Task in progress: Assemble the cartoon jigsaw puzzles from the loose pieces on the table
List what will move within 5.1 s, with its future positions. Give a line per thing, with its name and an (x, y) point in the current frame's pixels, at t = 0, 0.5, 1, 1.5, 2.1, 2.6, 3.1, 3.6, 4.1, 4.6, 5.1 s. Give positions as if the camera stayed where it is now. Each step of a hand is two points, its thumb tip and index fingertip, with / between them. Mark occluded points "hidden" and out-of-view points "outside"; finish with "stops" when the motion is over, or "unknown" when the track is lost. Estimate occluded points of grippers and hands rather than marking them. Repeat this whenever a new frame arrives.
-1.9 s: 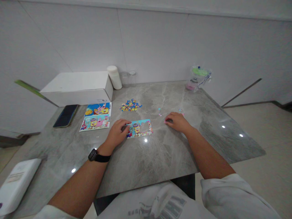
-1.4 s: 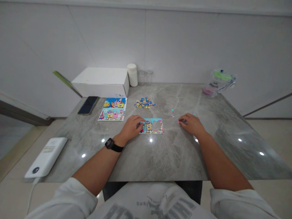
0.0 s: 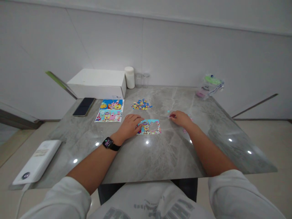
pink and blue puzzle piece: (169, 117) (168, 118) (160, 118) (152, 122) (158, 118) (153, 122) (153, 123) (152, 124) (152, 124) hidden hidden
left hand: (142, 126)/(144, 121) (143, 127)/(145, 122) (144, 127)/(146, 123) (147, 128)/(149, 124) (147, 129)/(149, 124) (149, 132)/(151, 125) (149, 132)/(151, 126) (149, 133)/(151, 126) (149, 133)/(151, 126) (148, 131)/(150, 124) (137, 120)/(139, 116)
right hand: (171, 118)/(170, 117) (170, 120)/(168, 121) (158, 120)/(158, 116) (150, 125)/(150, 121) (156, 118)/(156, 118) (153, 123)/(151, 123) (154, 123)/(152, 122) (152, 125)/(151, 123) (152, 124)/(151, 123) (153, 123)/(151, 122) (178, 109)/(177, 103)

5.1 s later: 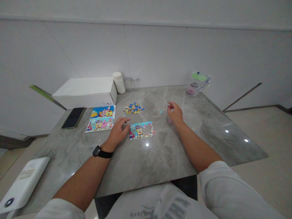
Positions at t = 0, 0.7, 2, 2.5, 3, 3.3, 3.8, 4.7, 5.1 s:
light blue puzzle piece: (161, 112) (160, 114) (158, 117) (151, 121) (147, 125) stops
left hand: (129, 125)/(130, 121) (130, 126)/(132, 123) (133, 128)/(135, 125) (135, 129)/(138, 126) (143, 136)/(145, 129) stops
right hand: (169, 109)/(168, 103) (162, 116)/(159, 114) (158, 119)/(157, 117) (152, 121)/(151, 121) (149, 125)/(146, 125) (148, 124)/(146, 125) (149, 125)/(147, 125) (147, 127)/(147, 126) (147, 127)/(147, 126)

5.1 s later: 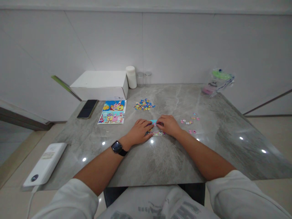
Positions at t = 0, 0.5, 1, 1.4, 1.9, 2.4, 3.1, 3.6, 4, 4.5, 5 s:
pale pink patterned puzzle piece: (195, 114) (195, 114) (195, 114) (195, 114) (195, 114) (195, 114) (195, 115) (197, 115) (178, 113) (161, 120) (161, 123)
left hand: (153, 135)/(155, 128) (153, 134)/(155, 127) (153, 133)/(155, 126) (149, 129)/(151, 123) (140, 121)/(141, 118) (141, 121)/(142, 119) (142, 121)/(143, 120) (142, 121)/(144, 121) (145, 123)/(148, 121) (153, 125)/(155, 122) (156, 130)/(158, 126)
right hand: (157, 125)/(157, 125) (159, 123)/(158, 124) (167, 111)/(166, 113) (200, 103)/(199, 104) (202, 112)/(200, 111) (200, 116)/(196, 115) (195, 116)/(194, 114) (196, 114)/(195, 113) (177, 114)/(176, 114) (160, 121)/(159, 120) (161, 123)/(159, 124)

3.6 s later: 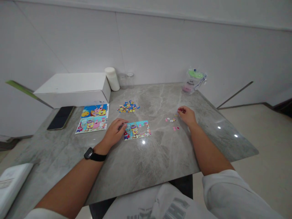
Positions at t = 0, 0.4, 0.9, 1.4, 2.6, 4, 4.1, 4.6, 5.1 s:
pale pink patterned puzzle piece: (178, 112) (160, 112) (145, 121) (145, 123) stops
left hand: (126, 125)/(128, 123) (129, 126)/(132, 123) (138, 127)/(140, 124) (141, 131)/(144, 127) (143, 133)/(145, 129) (143, 134)/(146, 128) stops
right hand: (178, 111)/(178, 111) (160, 113)/(159, 113) (145, 121)/(144, 121) (146, 124)/(145, 125) (146, 126)/(145, 124) (147, 124)/(146, 125) stops

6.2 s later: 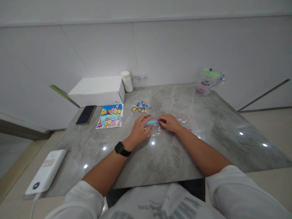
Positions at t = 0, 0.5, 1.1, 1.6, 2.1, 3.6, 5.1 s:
pink puzzle piece with dark spot: (190, 130) (190, 130) (190, 130) (190, 130) (190, 130) (192, 128) (155, 120)
left hand: (152, 124)/(154, 119) (137, 119)/(138, 114) (133, 120)/(134, 118) (136, 122)/(137, 120) (136, 122)/(138, 121) (137, 123)/(138, 121) (144, 130)/(145, 126)
right hand: (160, 122)/(158, 123) (183, 103)/(181, 103) (191, 111)/(190, 110) (201, 107)/(200, 104) (196, 115)/(195, 113) (193, 129)/(192, 127) (155, 121)/(154, 117)

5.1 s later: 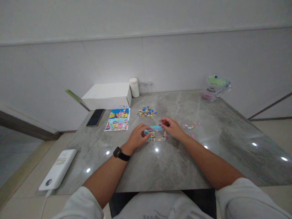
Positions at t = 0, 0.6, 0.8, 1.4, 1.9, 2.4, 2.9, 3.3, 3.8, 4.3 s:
pink puzzle piece with dark spot: (161, 124) (157, 131) (156, 132) (154, 133) (155, 133) (157, 132) stops
left hand: (150, 134)/(151, 130) (154, 136)/(156, 131) (154, 137)/(157, 133) (155, 136)/(153, 132) (156, 137)/(154, 132) (156, 139)/(157, 133) stops
right hand: (161, 125)/(159, 122) (157, 133)/(155, 128) (157, 135)/(154, 129) (155, 136)/(155, 132) (156, 135)/(156, 133) (159, 134)/(158, 132) stops

